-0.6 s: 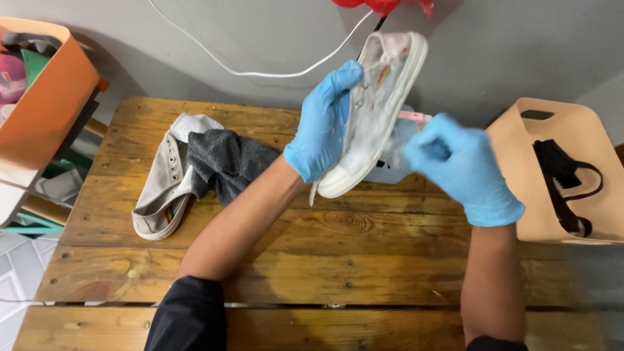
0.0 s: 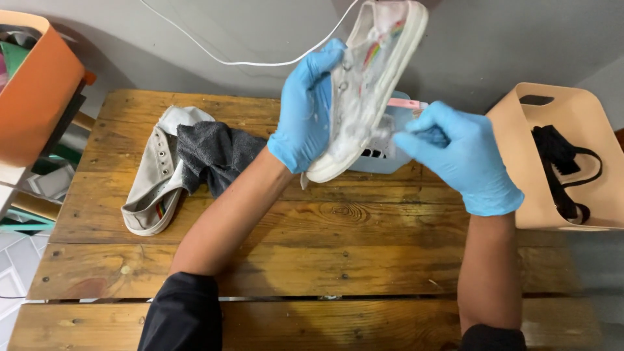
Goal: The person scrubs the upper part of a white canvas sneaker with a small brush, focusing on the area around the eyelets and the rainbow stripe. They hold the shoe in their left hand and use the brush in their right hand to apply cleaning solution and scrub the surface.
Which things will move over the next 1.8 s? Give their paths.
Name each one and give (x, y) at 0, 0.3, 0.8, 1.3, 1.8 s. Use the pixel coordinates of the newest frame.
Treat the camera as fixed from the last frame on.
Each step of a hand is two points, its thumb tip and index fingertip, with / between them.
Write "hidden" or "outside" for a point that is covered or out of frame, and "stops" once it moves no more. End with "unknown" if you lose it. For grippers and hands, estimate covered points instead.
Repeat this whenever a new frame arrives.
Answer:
white canvas sneaker with rainbow stripe: (369, 90) (370, 106) (369, 109) (352, 111) (367, 112)
small thin scrubbing brush: (386, 134) (402, 108) (390, 115) (387, 113) (381, 115)
left hand: (339, 51)/(342, 54) (351, 68)/(340, 81) (352, 64)/(339, 79) (340, 38)/(339, 58) (355, 62)/(344, 79)
right hand: (401, 137)/(417, 139) (413, 111)/(429, 127) (411, 118)/(420, 132) (406, 121)/(406, 132) (402, 118)/(413, 119)

